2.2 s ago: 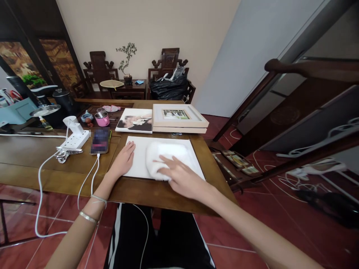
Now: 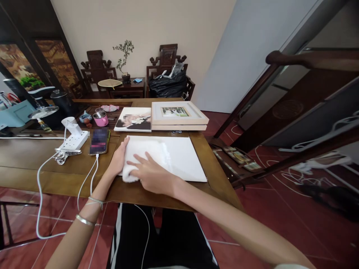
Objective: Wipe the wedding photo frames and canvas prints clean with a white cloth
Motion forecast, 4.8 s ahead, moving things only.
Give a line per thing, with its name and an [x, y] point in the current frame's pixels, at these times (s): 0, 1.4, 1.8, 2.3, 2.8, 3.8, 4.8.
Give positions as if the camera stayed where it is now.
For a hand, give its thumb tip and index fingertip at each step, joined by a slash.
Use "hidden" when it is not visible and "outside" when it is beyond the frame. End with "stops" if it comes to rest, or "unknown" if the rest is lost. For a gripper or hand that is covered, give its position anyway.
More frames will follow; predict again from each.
white cloth: [146, 158] [190, 144] [191, 160] [186, 149] [186, 154] [187, 156] [173, 149]
left hand: [123, 142]/[130, 138] [135, 155]/[137, 147] stops
right hand: [143, 175]/[129, 176] [194, 157]/[178, 153] [204, 181]/[185, 179] [196, 164]/[178, 161] [199, 169]/[180, 164] [198, 170]/[179, 166] [174, 164]/[156, 158]

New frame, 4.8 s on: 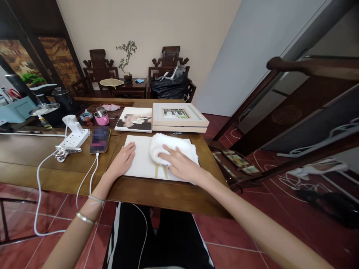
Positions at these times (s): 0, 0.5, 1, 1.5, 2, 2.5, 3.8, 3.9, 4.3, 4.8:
white cloth: [173, 150] [169, 174] [163, 144] [161, 176] [155, 147] [161, 166] [151, 141] [144, 140] [166, 139] [191, 168]
right hand: [174, 165]/[156, 158] [175, 197]/[149, 193] [160, 157]/[145, 151] [166, 201]/[144, 198] [155, 161]/[140, 156] [169, 187]/[148, 183] [148, 145]/[137, 144] [140, 141]/[130, 141] [163, 138]/[151, 134] [203, 183]/[184, 171]

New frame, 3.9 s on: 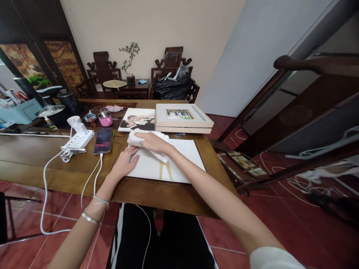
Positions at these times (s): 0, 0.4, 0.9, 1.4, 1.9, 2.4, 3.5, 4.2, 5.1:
white cloth: [148, 140] [170, 140] [196, 169] [186, 142] [195, 172] [188, 143] [179, 148] [175, 147] [169, 146]
right hand: [144, 142]/[134, 142] [167, 139]/[155, 135] [209, 185]/[189, 173] [190, 147]/[178, 141] [214, 190]/[194, 178] [193, 151]/[182, 146] [178, 159]/[163, 152] [178, 160]/[161, 155] [173, 160]/[158, 156]

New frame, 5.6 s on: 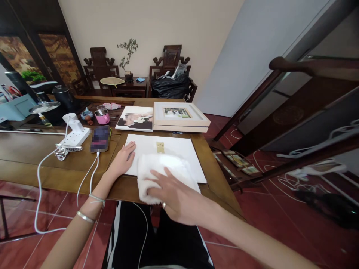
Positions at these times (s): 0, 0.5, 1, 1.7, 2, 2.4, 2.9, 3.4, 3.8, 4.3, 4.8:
white cloth: [165, 176] [159, 143] [162, 170] [149, 157] [158, 169] [151, 141] [160, 140] [192, 166] [192, 154] [195, 166] [186, 150]
left hand: [135, 153]/[139, 146] [136, 153]/[139, 146] [135, 153]/[139, 146] [130, 144]/[132, 136] [136, 148]/[139, 144] [137, 152]/[141, 147] [136, 153]/[138, 146] unknown
right hand: [171, 202]/[148, 199] [159, 154]/[146, 150] [168, 194]/[149, 191] [149, 173]/[134, 175] [168, 185]/[156, 190] [147, 140]/[139, 142] [156, 136]/[149, 135] [195, 175]/[182, 169] [195, 167]/[184, 166] [204, 184]/[183, 176] [190, 157]/[179, 149]

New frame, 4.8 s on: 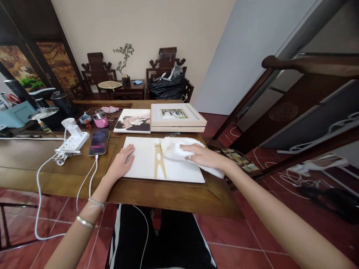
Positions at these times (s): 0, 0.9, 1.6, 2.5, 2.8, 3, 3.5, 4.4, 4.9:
white cloth: [184, 151] [190, 165] [178, 170] [167, 162] [165, 168] [161, 146] [162, 173] [158, 175] [158, 147]
right hand: [188, 158]/[177, 150] [200, 176]/[183, 168] [186, 189]/[167, 188] [168, 183]/[151, 178] [168, 188]/[151, 186] [159, 158]/[148, 154] [162, 194]/[145, 192] [154, 197]/[139, 195] [154, 158]/[144, 154]

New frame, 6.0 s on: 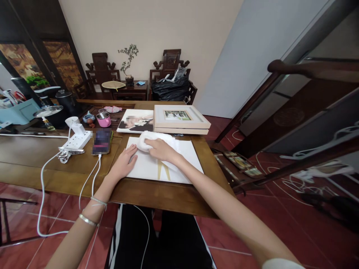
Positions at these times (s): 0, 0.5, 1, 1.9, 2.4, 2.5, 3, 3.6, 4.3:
white cloth: [156, 144] [153, 141] [193, 159] [192, 159] [189, 156] [185, 145] [196, 175] [185, 146] [177, 167]
right hand: [152, 150]/[144, 150] [149, 141]/[142, 140] [197, 170]/[184, 159] [197, 169]/[185, 159] [194, 163]/[183, 155] [186, 149]/[177, 144] [208, 193]/[189, 180] [187, 150]/[177, 146] [183, 181]/[168, 178]

